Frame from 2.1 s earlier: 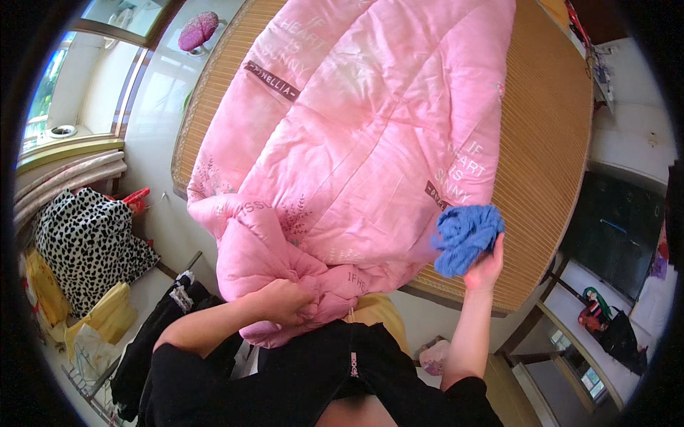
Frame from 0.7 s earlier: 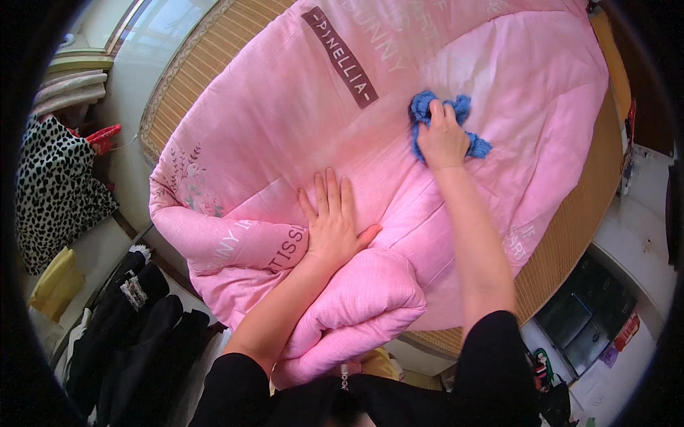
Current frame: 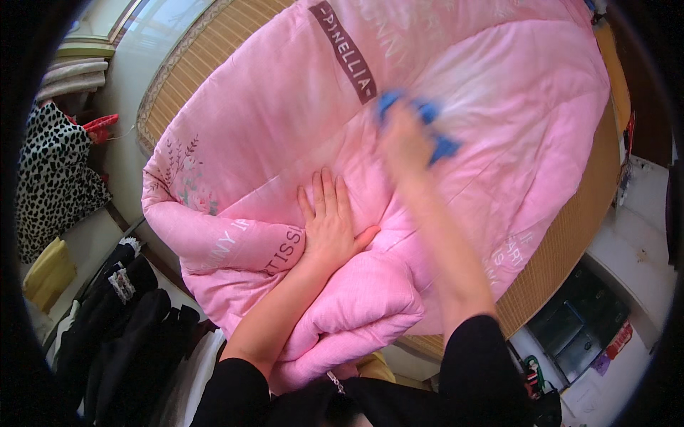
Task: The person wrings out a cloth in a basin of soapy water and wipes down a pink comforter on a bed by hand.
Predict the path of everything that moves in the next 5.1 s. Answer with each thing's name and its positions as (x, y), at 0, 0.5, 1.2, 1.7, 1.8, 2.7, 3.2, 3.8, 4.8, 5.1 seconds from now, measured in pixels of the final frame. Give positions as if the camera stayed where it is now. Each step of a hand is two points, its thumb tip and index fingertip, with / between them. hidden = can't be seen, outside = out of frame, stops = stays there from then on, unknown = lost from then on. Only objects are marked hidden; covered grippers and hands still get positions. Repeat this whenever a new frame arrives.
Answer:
blue cloth: (415, 122) (387, 142) (505, 99) (380, 144) (384, 132) (370, 155) (394, 173) (359, 142) (348, 88) (363, 138)
left hand: (376, 229)/(337, 181) (375, 228)/(338, 180) (369, 194)/(332, 125) (363, 193)/(323, 127) (365, 195)/(325, 128) (358, 192)/(310, 135) (382, 232)/(394, 217) (385, 221)/(390, 209) (397, 213)/(402, 203) (390, 216)/(396, 204)
right hand: (413, 99)/(412, 92) (393, 146)/(385, 139) (490, 91)/(493, 86) (367, 154)/(364, 144) (373, 145)/(373, 139) (361, 143)/(364, 138) (392, 193)/(391, 183) (351, 154)/(346, 144) (338, 91)/(333, 80) (344, 142)/(342, 135)

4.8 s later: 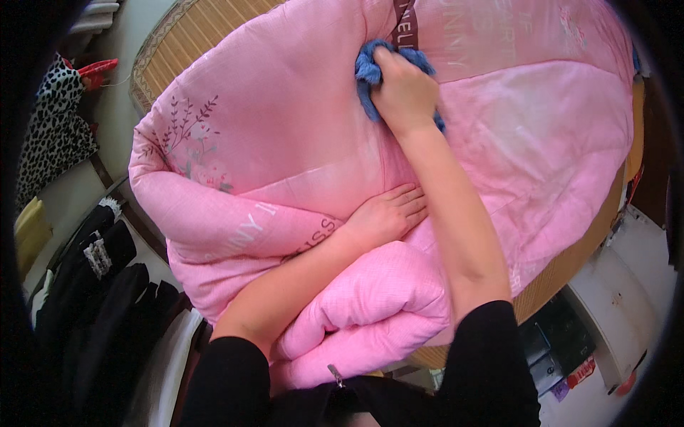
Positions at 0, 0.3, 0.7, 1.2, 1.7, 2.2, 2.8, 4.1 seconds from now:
blue cloth: (391, 77) (397, 136) (482, 192) (550, 231) (541, 198) (516, 198) (488, 195) (446, 213)
left hand: (418, 223)/(424, 212) (408, 224)/(416, 211) (405, 234)/(431, 213) (445, 275)/(470, 249) (433, 273)/(459, 248) (434, 274)/(460, 250) (430, 270)/(456, 250) (424, 279)/(443, 260)
right hand: (379, 77)/(377, 63) (374, 136)/(374, 127) (518, 184)/(495, 173) (554, 240)/(557, 222) (516, 185)/(522, 176) (497, 191)/(500, 185) (475, 199)/(480, 195) (463, 204)/(471, 195)

